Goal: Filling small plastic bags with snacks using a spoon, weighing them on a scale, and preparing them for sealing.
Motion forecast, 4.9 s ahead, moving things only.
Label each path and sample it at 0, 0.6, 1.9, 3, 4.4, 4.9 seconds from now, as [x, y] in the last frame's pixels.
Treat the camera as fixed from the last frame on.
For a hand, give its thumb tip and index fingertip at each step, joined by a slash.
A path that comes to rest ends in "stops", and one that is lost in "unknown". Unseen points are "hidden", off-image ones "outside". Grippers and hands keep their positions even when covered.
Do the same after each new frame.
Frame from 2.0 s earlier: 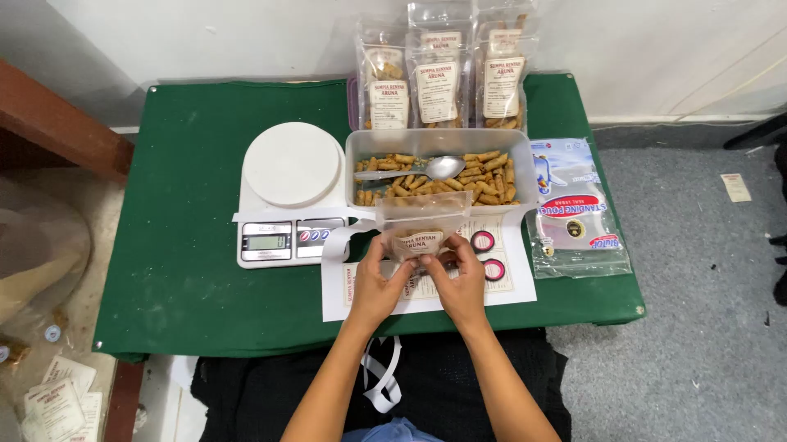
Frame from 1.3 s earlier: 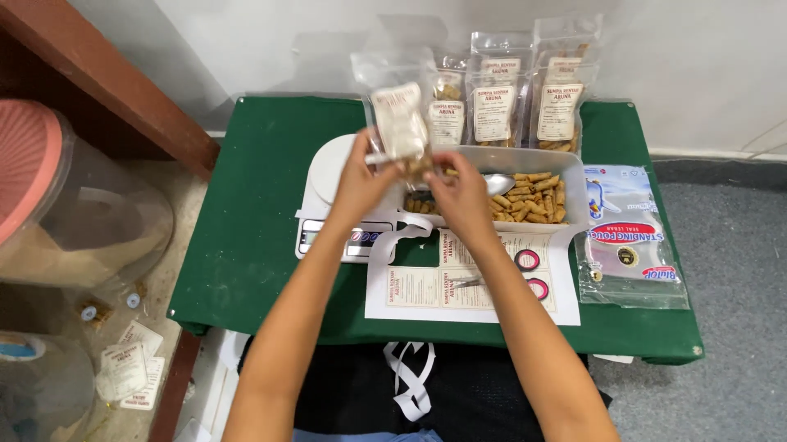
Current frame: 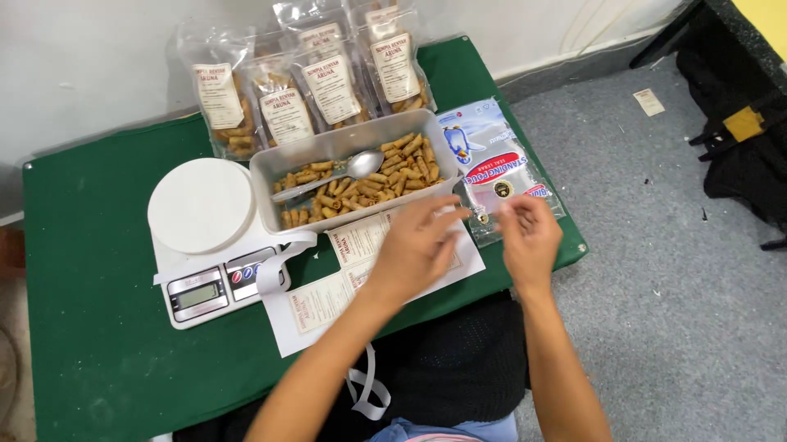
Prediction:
left hand: [454, 235]/[468, 214] [482, 243]/[497, 220] [466, 237]/[487, 200] [468, 235]/[487, 210] [480, 219]/[488, 210] [484, 222]/[485, 214]
right hand: [504, 206]/[508, 202] [520, 225]/[512, 232] [501, 212]/[496, 213] [492, 207]/[491, 205] [506, 215]/[495, 207] [503, 215]/[495, 206]

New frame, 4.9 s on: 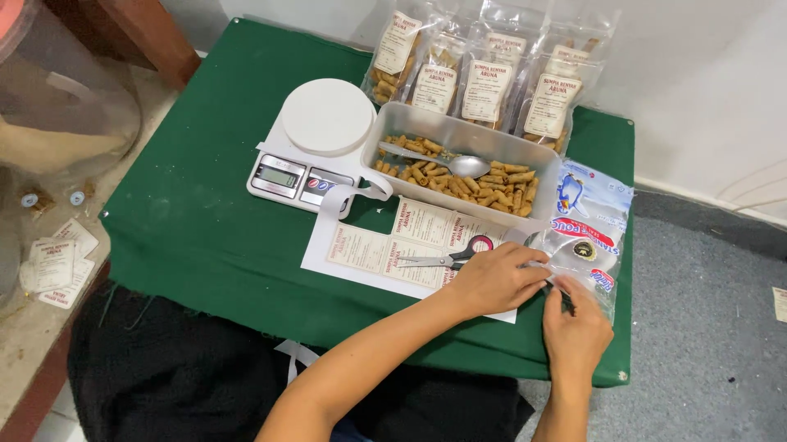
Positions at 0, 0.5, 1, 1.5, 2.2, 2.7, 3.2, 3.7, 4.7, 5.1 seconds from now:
left hand: [540, 282]/[545, 275] [540, 286]/[547, 276] [541, 284]/[547, 276] [536, 282]/[551, 272] [535, 283]/[545, 278] [534, 285]/[539, 280] [550, 270]/[550, 265] [545, 271]/[546, 269] [542, 266]/[540, 268] [537, 272]/[534, 275]
right hand: [561, 290]/[559, 278] [561, 292]/[560, 277] [564, 292]/[561, 277] [570, 297]/[565, 280] [570, 296]/[563, 294] [572, 297]/[565, 294] [570, 289]/[571, 288] [572, 287]/[570, 288] [559, 283]/[557, 283] [559, 288]/[557, 284]

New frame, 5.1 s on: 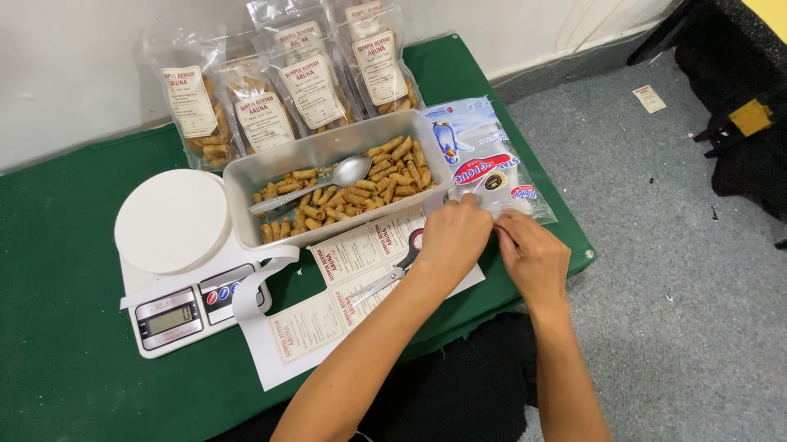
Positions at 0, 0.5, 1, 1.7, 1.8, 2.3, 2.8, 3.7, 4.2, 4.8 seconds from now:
empty clear plastic pouch: hidden hidden hidden hidden hidden hidden [504, 215] [562, 261] [402, 208] [263, 181]
printed pack of standing pouches: [486, 166] [487, 166] [486, 165] [484, 163] [484, 162] [486, 173] [481, 171] [479, 169] [471, 176] [471, 176]
left hand: [473, 222]/[474, 226] [463, 224]/[470, 221] [471, 219]/[471, 218] [491, 221]/[491, 221] [490, 223]/[492, 227] [505, 242]/[505, 247] [481, 230]/[478, 230] [477, 243]/[479, 229] [328, 215]/[372, 198] [210, 197]/[165, 165]
right hand: [500, 225]/[496, 223] [500, 227]/[495, 226] [501, 227]/[493, 218] [502, 231]/[493, 228] [505, 230]/[495, 229] [509, 234]/[520, 245] [500, 233]/[510, 228] [651, 323]/[637, 296] [464, 222]/[481, 212] [329, 174]/[329, 167]

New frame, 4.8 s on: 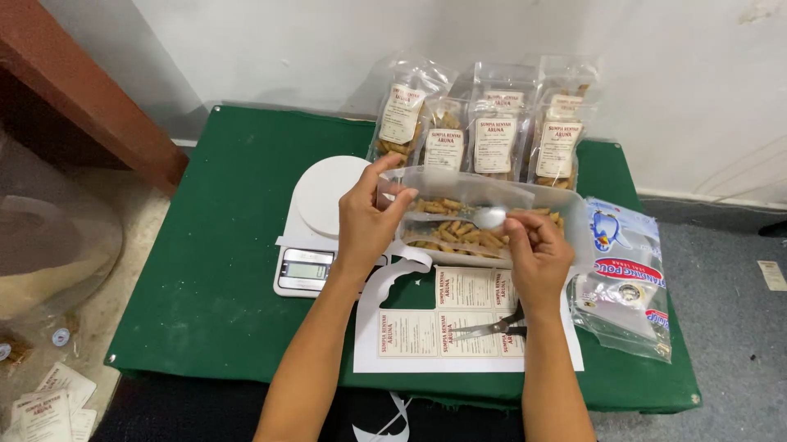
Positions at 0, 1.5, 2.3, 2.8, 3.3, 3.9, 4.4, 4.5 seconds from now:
empty clear plastic pouch: [457, 200] [463, 195] [471, 198] [494, 196] [449, 205] [448, 200] stops
left hand: [412, 194]/[398, 157] [431, 212]/[421, 204] [434, 219]/[427, 201] [408, 209]/[388, 204] [450, 234]/[453, 215] [469, 244]/[466, 216] [468, 246]/[460, 215] [467, 247]/[459, 214]
right hand: [511, 218]/[512, 212] [465, 270]/[470, 238] [507, 237]/[538, 209] [527, 218]/[531, 219] [495, 221]/[486, 217] [479, 241]/[465, 204] [473, 242]/[460, 206] [472, 245]/[460, 207]

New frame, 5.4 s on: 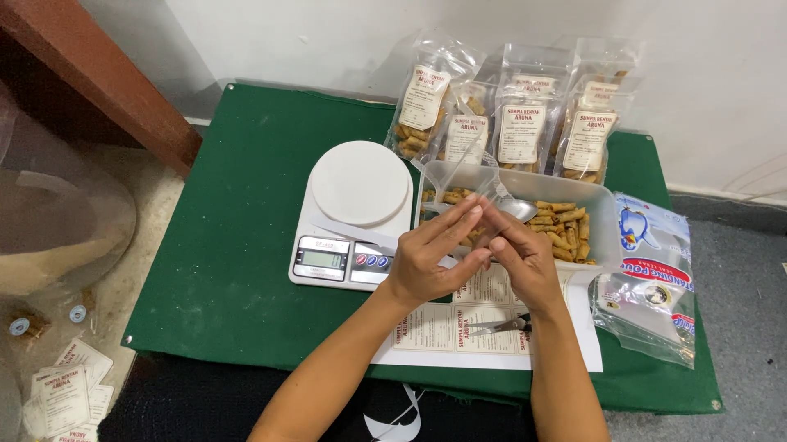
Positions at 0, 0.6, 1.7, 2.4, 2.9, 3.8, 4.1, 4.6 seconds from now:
empty clear plastic pouch: [471, 190] [473, 190] [472, 193] [484, 210] [496, 214] [508, 218] [508, 216] [498, 215]
left hand: [493, 247]/[485, 212] [492, 249]/[485, 214] [483, 250]/[486, 215] [481, 244]/[484, 217] [470, 240]/[489, 219] [471, 234]/[478, 229] [469, 233]/[478, 227] [469, 231]/[462, 237]
right hand: [495, 239]/[482, 202] [496, 237]/[487, 203] [490, 244]/[487, 206] [484, 232]/[483, 223] [479, 235]/[476, 238] [487, 235]/[486, 246] [475, 238]/[482, 256] [480, 237]/[481, 255]

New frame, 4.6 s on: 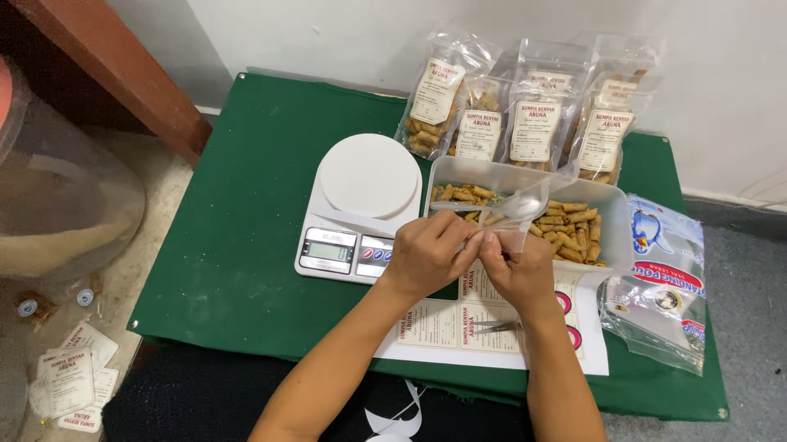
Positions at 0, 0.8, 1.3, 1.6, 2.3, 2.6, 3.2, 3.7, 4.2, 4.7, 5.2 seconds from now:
empty clear plastic pouch: [510, 215] [496, 216] [477, 207] [480, 204] [475, 199] [501, 213] [467, 223] [460, 213] [462, 210] [465, 218] [474, 226]
left hand: [480, 229]/[472, 235] [450, 208]/[452, 214] [465, 229]/[465, 226] [476, 230]/[482, 227] [501, 271]/[504, 230] [477, 251]/[501, 210] [493, 272]/[517, 219] [479, 253]/[500, 196] [491, 225]/[510, 192] [495, 236]/[512, 207] [492, 241]/[520, 224]
right hand: [490, 236]/[490, 254] [457, 253]/[470, 277] [490, 237]/[502, 255] [487, 228]/[496, 236] [505, 228]/[498, 216] [532, 239]/[518, 217] [498, 239]/[497, 255] [518, 243]/[524, 234] [482, 254]/[488, 243] [489, 256]/[487, 249] [459, 277]/[459, 228]

